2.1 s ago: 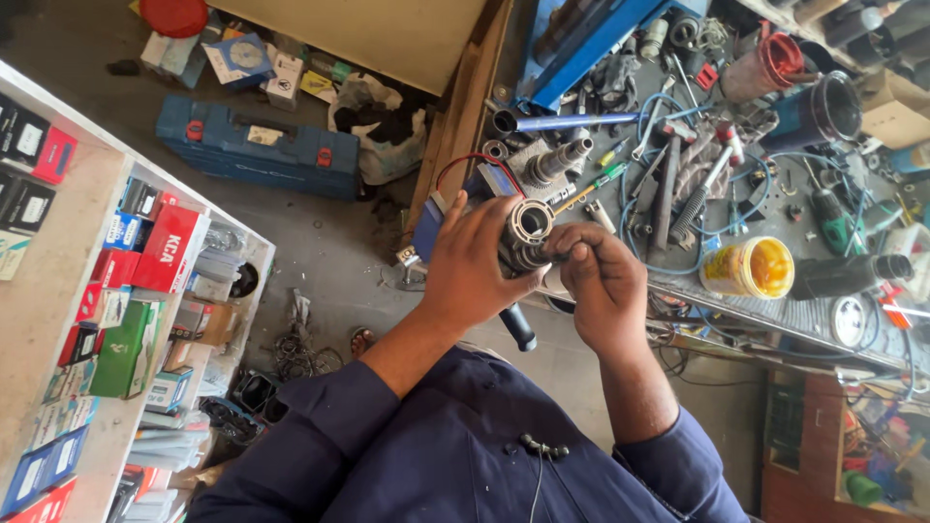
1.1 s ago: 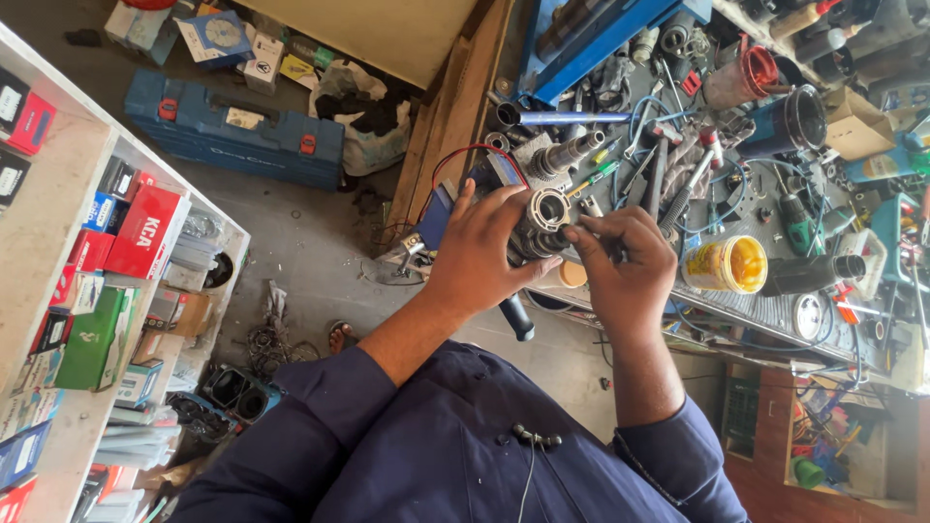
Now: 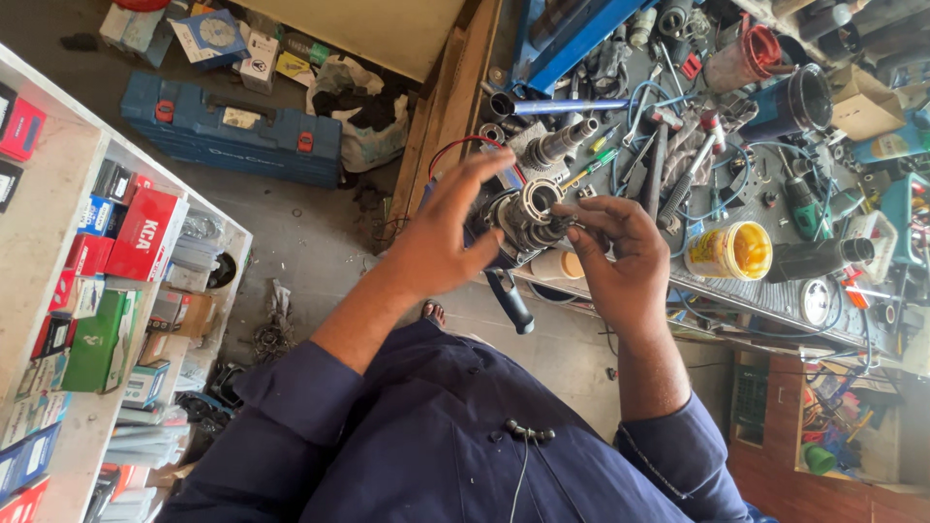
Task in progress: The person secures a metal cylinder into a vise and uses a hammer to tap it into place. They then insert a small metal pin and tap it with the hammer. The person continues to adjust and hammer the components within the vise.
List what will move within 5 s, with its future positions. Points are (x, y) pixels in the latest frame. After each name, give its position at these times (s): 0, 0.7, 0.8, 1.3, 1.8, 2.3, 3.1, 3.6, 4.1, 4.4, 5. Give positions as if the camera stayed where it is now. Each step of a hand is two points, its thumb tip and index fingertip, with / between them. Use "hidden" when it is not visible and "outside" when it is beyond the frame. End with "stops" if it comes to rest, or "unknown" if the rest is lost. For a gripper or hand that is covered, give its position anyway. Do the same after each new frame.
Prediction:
steel hammer with dark wooden handle: (657, 157) (657, 157) (657, 157) (657, 157) (657, 157) (657, 157) (657, 157) (657, 157) (657, 157) (666, 150) (762, 144)
small dark pliers: (584, 227) (597, 243) (588, 242) (549, 237) (557, 251) (564, 255) (596, 285) hidden hidden hidden hidden
left hand: (501, 238)/(512, 157) (562, 225)/(565, 220) (554, 226)/(554, 219) (552, 243)/(565, 226) (568, 231)/(568, 210) (579, 241)/(571, 223) (543, 297)/(531, 289) (543, 300)/(532, 282) (521, 310)/(517, 297) (527, 304)/(524, 294) (527, 299)/(525, 288)
right hand: (572, 230)/(589, 201) (584, 259)/(596, 234) (575, 263)/(587, 238) (564, 266)/(563, 242) (570, 263)/(565, 242) (582, 271)/(573, 254) (588, 299)/(591, 277) (647, 193)/(657, 184) (626, 178)/(656, 160) (644, 185)/(662, 185) (693, 195)/(685, 185)

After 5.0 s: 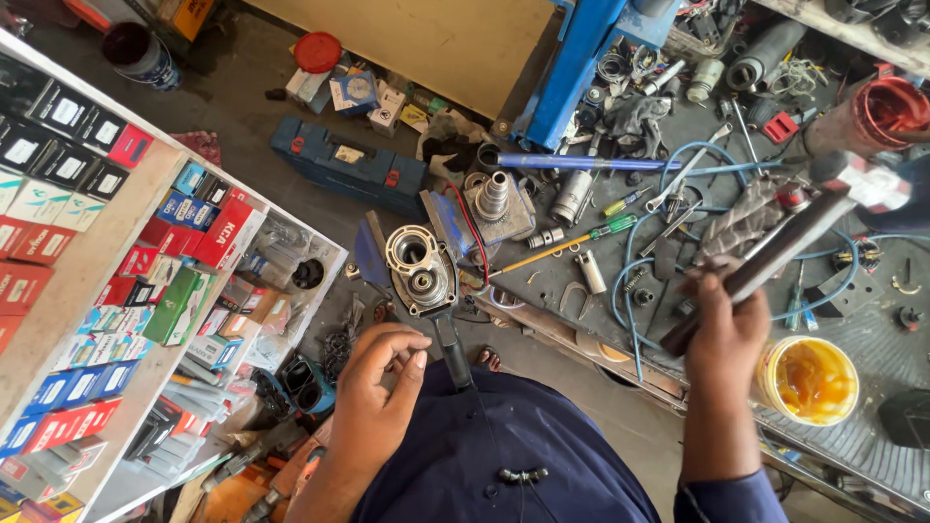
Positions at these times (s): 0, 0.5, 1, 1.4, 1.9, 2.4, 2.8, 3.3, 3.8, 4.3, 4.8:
steel hammer with dark wooden handle: (799, 232) (421, 398) (363, 402) (372, 412) (383, 446) (420, 431) (430, 441) (415, 440) (391, 393) (326, 339) (343, 367)
left hand: (424, 356)/(425, 344) (494, 394)/(488, 364) (369, 364)/(382, 353) (366, 347)/(370, 348) (368, 366)/(378, 366) (406, 366)/(416, 361) (403, 358)/(413, 359) (397, 363)/(413, 355) (390, 403)/(370, 360) (370, 365)/(381, 331) (366, 381)/(389, 347)
right hand: (710, 286)/(711, 272) (482, 440)/(468, 359) (419, 334)/(459, 220) (408, 313)/(430, 220) (405, 316)/(428, 220) (416, 308)/(421, 240) (411, 307)/(418, 238) (412, 309)/(415, 241) (405, 309)/(418, 241) (402, 305)/(419, 249) (405, 308)/(421, 248)

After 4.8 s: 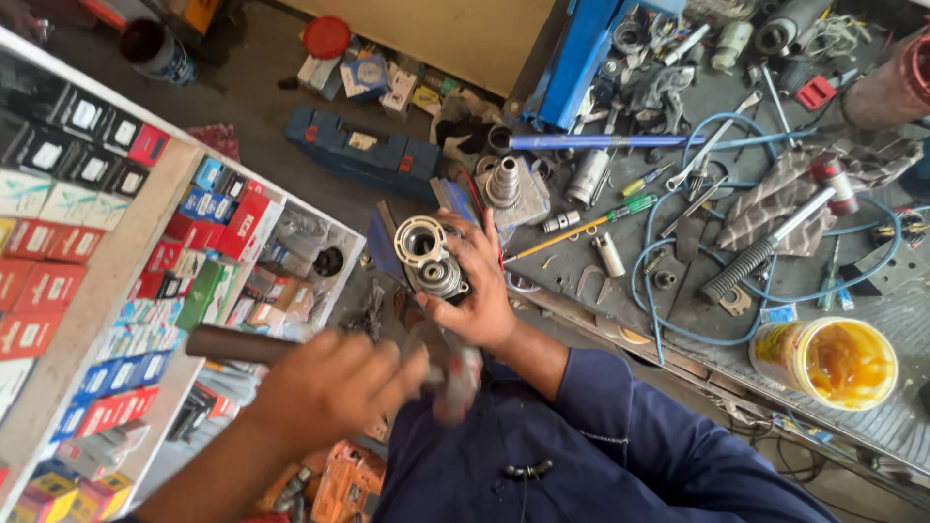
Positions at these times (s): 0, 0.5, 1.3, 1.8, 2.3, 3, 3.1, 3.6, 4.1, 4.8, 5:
metal power-tool gear housing with black handle: (429, 259) (428, 259) (433, 256) (449, 260) (457, 251) (450, 248) (446, 249) (443, 248) (441, 255) (431, 322) (440, 307)
steel hammer with dark wooden handle: (356, 362) (368, 371) (236, 329) (354, 355) (390, 404) (369, 399) (385, 392) (386, 421) (394, 410) (388, 417) (356, 431)
left hand: (383, 370)/(404, 337) (397, 369)/(419, 344) (233, 357)/(256, 301) (353, 319)/(384, 332) (367, 322)/(394, 335) (335, 321)/(367, 329) (355, 317)/(377, 334) (365, 347)/(407, 360) (347, 340)/(378, 344) (326, 370)/(353, 359) (303, 378)/(329, 369)
right hand: (420, 297)/(433, 237) (421, 299)/(434, 237) (427, 296)/(442, 240) (428, 298)/(442, 239) (437, 284)/(458, 227) (433, 284)/(455, 225) (432, 284)/(460, 224) (432, 291)/(460, 229) (428, 290)/(451, 237) (425, 333)/(433, 281) (426, 326)/(432, 279)

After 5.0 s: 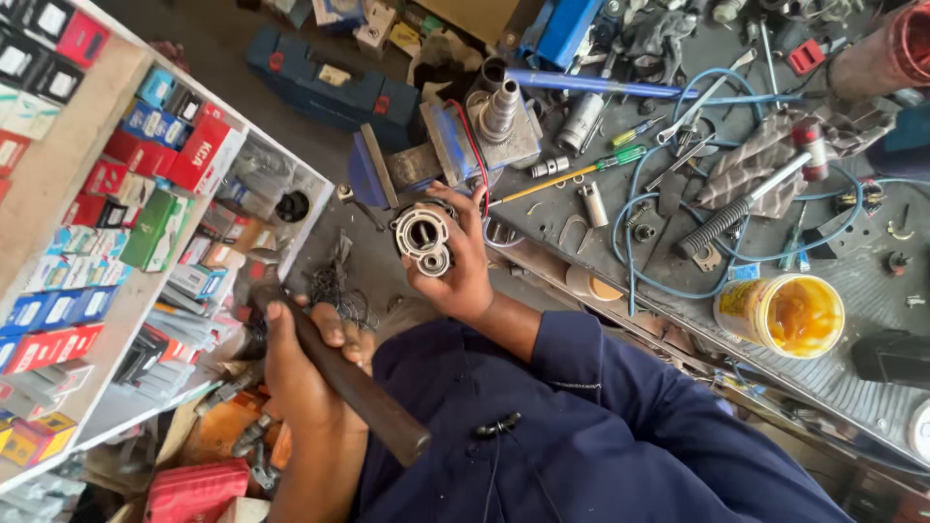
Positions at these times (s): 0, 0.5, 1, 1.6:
metal power-tool gear housing with black handle: (424, 241) (456, 169) (431, 161) (460, 158)
steel hammer with dark wooden handle: (331, 363) (281, 293) (295, 218) (307, 267)
steel vise handle bar: (360, 208) (360, 208) (360, 208) (346, 232)
left hand: (274, 306)/(302, 299) (287, 271)/(279, 271) (335, 210)/(319, 217) (335, 282)/(351, 254)
right hand: (407, 262)/(417, 212) (427, 210)/(444, 158) (402, 197)/(417, 140) (424, 197)/(446, 141)

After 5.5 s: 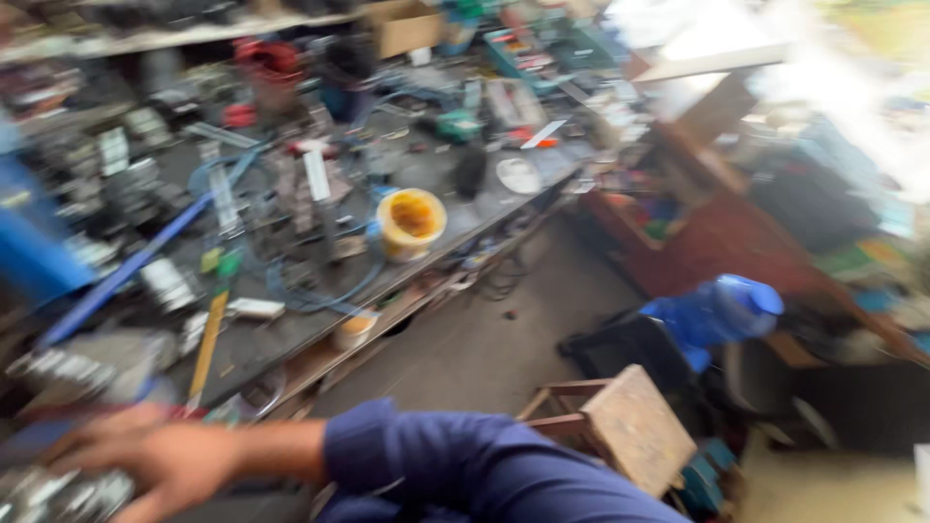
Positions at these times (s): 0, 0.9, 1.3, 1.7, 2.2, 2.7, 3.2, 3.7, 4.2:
metal power-tool gear housing with black handle: (61, 495) (44, 504) stops
steel hammer with dark wooden handle: hidden (288, 384) (237, 215) (210, 211) (175, 207) stops
yellow-shaft screwdriver with green handle: (215, 320) (215, 320) (215, 320) (215, 320) (237, 287) (300, 303) (294, 444) (361, 415) (332, 386)
left hand: outside/(191, 486) (272, 370)/(264, 352) (227, 342)/(210, 328) (193, 354)/(183, 351) (211, 338)/(203, 305) outside/(219, 518) (284, 520)/outside (297, 492)/(293, 490) (255, 503)/(234, 500)
right hand: outside/(12, 455) (278, 318)/(258, 315) (200, 191)/(182, 176) (227, 238)/(212, 207) (256, 284)/(244, 279) (319, 324)/(310, 318) (319, 476)/(295, 473) (341, 428)/(331, 414) (320, 393)/(307, 387)

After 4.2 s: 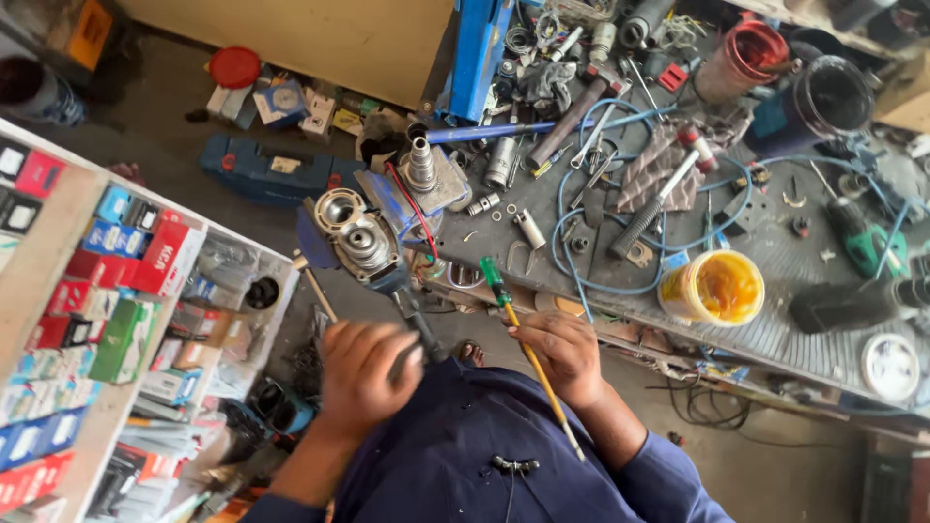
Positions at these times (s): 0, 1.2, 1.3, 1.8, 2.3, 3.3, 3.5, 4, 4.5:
red-faced mallet with steel shaft: (667, 189) (667, 189) (677, 173) (692, 164) (587, 253) (428, 374) stops
yellow-shaft screwdriver with green handle: (526, 346) (640, 130) stops
small metal cylinder with holes: (484, 205) hidden hidden hidden (393, 305) (354, 273) (361, 270) (368, 271) (369, 269)
left hand: (415, 353)/(410, 338) (495, 222)/(494, 199) (491, 206)/(487, 192) (503, 209)/(489, 198) (396, 314)/(397, 293) (371, 285)/(355, 273) (376, 284)/(361, 276) (386, 283)/(361, 276) (385, 278)/(359, 272)
right hand: (515, 340)/(514, 328) (608, 215)/(661, 162) (610, 212)/(667, 160) (646, 172)/(709, 139) (554, 294)/(562, 286) (456, 412)/(459, 387) (453, 412)/(458, 387) (460, 414)/(465, 386) (463, 411)/(467, 387)

